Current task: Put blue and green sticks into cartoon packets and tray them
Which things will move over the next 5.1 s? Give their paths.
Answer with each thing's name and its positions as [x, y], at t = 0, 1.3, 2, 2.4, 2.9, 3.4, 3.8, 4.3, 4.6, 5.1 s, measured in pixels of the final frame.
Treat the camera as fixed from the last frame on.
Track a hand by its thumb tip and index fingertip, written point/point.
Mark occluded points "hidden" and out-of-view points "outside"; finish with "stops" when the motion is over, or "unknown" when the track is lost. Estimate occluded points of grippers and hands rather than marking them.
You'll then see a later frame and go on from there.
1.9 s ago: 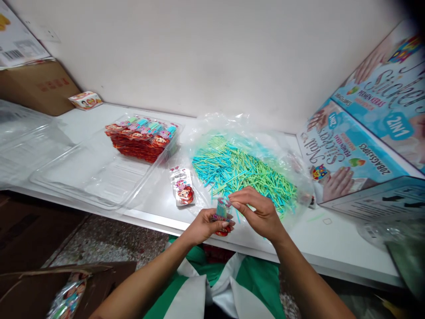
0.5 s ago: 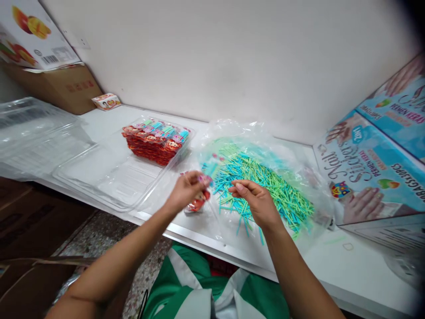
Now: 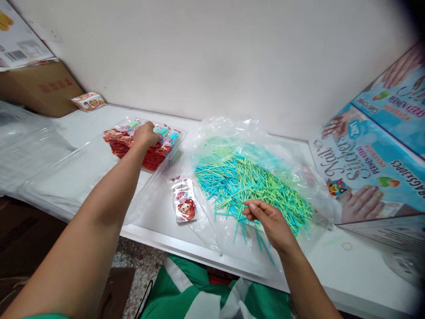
cartoon girl packet: [184, 200] [183, 202] [221, 237] [224, 224] [216, 237] [215, 253] [209, 249] [214, 251] [216, 251] [206, 251]
cartoon girl packet: hidden hidden hidden [204, 227] [189, 204] stops
small bunch of blue and green sticks: hidden hidden hidden hidden hidden hidden hidden [254, 194] [256, 203] [239, 220]
left hand: [162, 138]/[153, 128] [177, 195]/[176, 198] [224, 228]/[224, 223] [206, 208]/[205, 210] [219, 210]/[216, 203] [225, 223]/[222, 227] [216, 220]/[216, 222] [221, 222]/[222, 223] [223, 223]/[224, 225] [213, 225]/[215, 224]
right hand: [252, 206]/[245, 204] [246, 231]/[238, 228] [228, 232]/[227, 245] [235, 223]/[233, 234] [226, 232]/[227, 245] [231, 193]/[234, 189] [236, 190]/[238, 192] [252, 192]/[252, 197] [255, 196]/[252, 197] [235, 224]/[231, 224]

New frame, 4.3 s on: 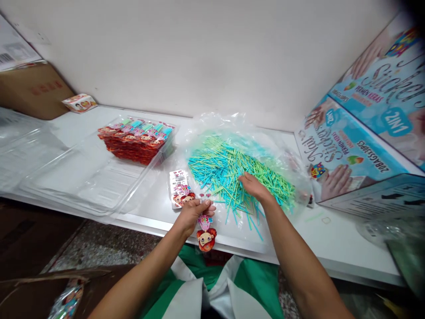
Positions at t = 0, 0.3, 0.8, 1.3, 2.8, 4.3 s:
cartoon girl packet: [206, 227] [208, 227] [198, 227] [195, 228] [201, 231] [198, 230]
small bunch of blue and green sticks: [242, 178] [242, 186] [228, 202] [217, 199] [221, 200] [217, 205]
left hand: [211, 201]/[212, 204] [212, 202]/[214, 205] [204, 204]/[206, 205] [200, 203]/[202, 205] [212, 210]/[210, 213] [212, 213]/[214, 210]
right hand: [239, 176]/[240, 181] [242, 179]/[239, 181] [224, 205]/[222, 206] [218, 202]/[219, 200] [218, 203]/[214, 198] [218, 215]/[210, 197]

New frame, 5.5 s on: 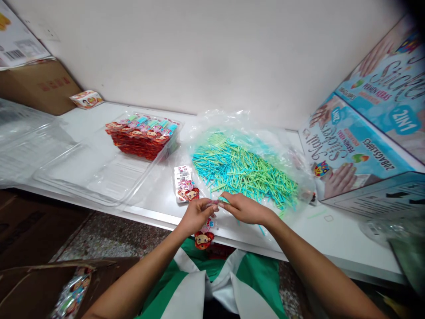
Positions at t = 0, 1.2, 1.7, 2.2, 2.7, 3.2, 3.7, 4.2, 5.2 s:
cartoon girl packet: [206, 227] hidden [208, 237] [213, 235] stops
small bunch of blue and green sticks: [221, 201] [221, 211] [223, 209] [221, 200] [222, 202] stops
left hand: [219, 207]/[221, 207] [219, 213]/[218, 213] [225, 211]/[224, 218] [225, 206]/[228, 211] [225, 207]/[230, 213] [224, 207]/[227, 214] stops
right hand: [221, 206]/[221, 207] [224, 220]/[215, 197] [217, 198]/[212, 193] [226, 199]/[227, 204] [229, 199]/[229, 205] [226, 198]/[224, 198] [226, 199]/[225, 199] [229, 201]/[224, 197] [226, 199]/[223, 194]

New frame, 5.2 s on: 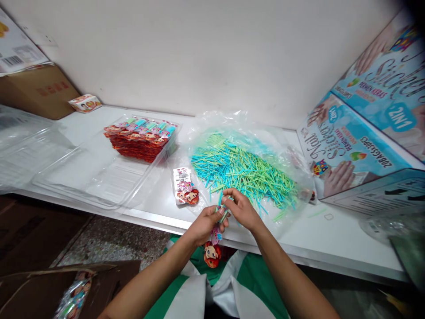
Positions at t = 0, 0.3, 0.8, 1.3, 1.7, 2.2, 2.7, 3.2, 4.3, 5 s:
cartoon girl packet: [214, 238] [214, 238] [213, 238] [214, 229] [212, 231] [211, 227] [211, 222] [215, 220] [216, 210] [215, 209]
small bunch of blue and green sticks: [222, 206] [221, 206] [222, 206] [221, 202] [220, 205] [221, 202] [217, 195] [217, 197] [216, 201] [214, 197]
left hand: [225, 210]/[227, 217] [225, 210]/[228, 218] [225, 210]/[227, 218] [224, 209]/[226, 214] [223, 207]/[225, 212] [223, 206]/[225, 211] [218, 199]/[222, 204] [218, 198]/[222, 197] [219, 215]/[221, 208] [219, 214]/[222, 211]
right hand: [224, 200]/[222, 195] [223, 199]/[222, 198] [226, 203]/[222, 203] [224, 194]/[217, 191] [221, 194]/[216, 187] [222, 190]/[217, 185] [237, 172]/[235, 172] [225, 190]/[223, 193] [228, 193]/[219, 177] [222, 190]/[215, 186]

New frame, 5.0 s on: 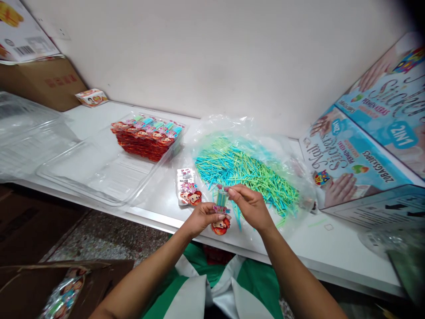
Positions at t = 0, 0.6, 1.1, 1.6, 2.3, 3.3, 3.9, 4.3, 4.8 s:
cartoon girl packet: [221, 212] [218, 207] [199, 184] [152, 124] hidden hidden hidden hidden hidden
cartoon girl packet: [191, 188] [191, 188] [191, 188] [191, 188] [191, 188] [185, 195] [188, 196] [210, 218] [210, 227]
small bunch of blue and green sticks: [221, 199] [219, 193] [204, 175] [158, 120] hidden hidden hidden hidden hidden
left hand: [225, 217]/[227, 215] [220, 208]/[221, 209] [199, 183]/[199, 184] [159, 126]/[152, 124] [174, 140]/[175, 145] [174, 182]/[171, 183] [187, 186]/[183, 189] [215, 202]/[212, 198] [220, 213]/[217, 214]
right hand: [230, 193]/[223, 189] [221, 189]/[221, 188] [216, 181]/[215, 174] [234, 184]/[231, 181] [233, 189]/[230, 190] [231, 206]/[226, 207] [229, 207]/[224, 208] [214, 212]/[213, 218] [235, 208]/[232, 209]

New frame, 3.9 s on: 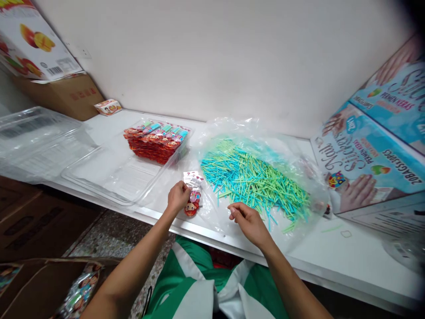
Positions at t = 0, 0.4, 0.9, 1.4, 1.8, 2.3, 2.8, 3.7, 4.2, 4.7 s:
cartoon girl packet: [193, 198] [216, 220] [218, 229] [206, 231] [204, 231] [203, 232] [207, 204] [227, 210] [222, 200] [219, 207]
small bunch of mostly green sticks: hidden hidden hidden hidden hidden [237, 182] [242, 191] [243, 201] [235, 200] [235, 203]
left hand: [192, 188]/[188, 191] [218, 203]/[216, 199] [224, 215]/[222, 216] [220, 218]/[213, 223] [217, 216]/[210, 221] [216, 217]/[212, 221] [216, 192]/[215, 195] [225, 195]/[227, 198] [219, 185]/[219, 185] [227, 194]/[224, 196]
right hand: [232, 209]/[228, 210] [218, 213]/[217, 220] [240, 211]/[237, 211] [230, 188]/[230, 189] [227, 186]/[232, 184] [234, 182]/[236, 186] [239, 193]/[239, 195] [241, 195]/[240, 195] [229, 201]/[225, 207] [233, 207]/[233, 210]

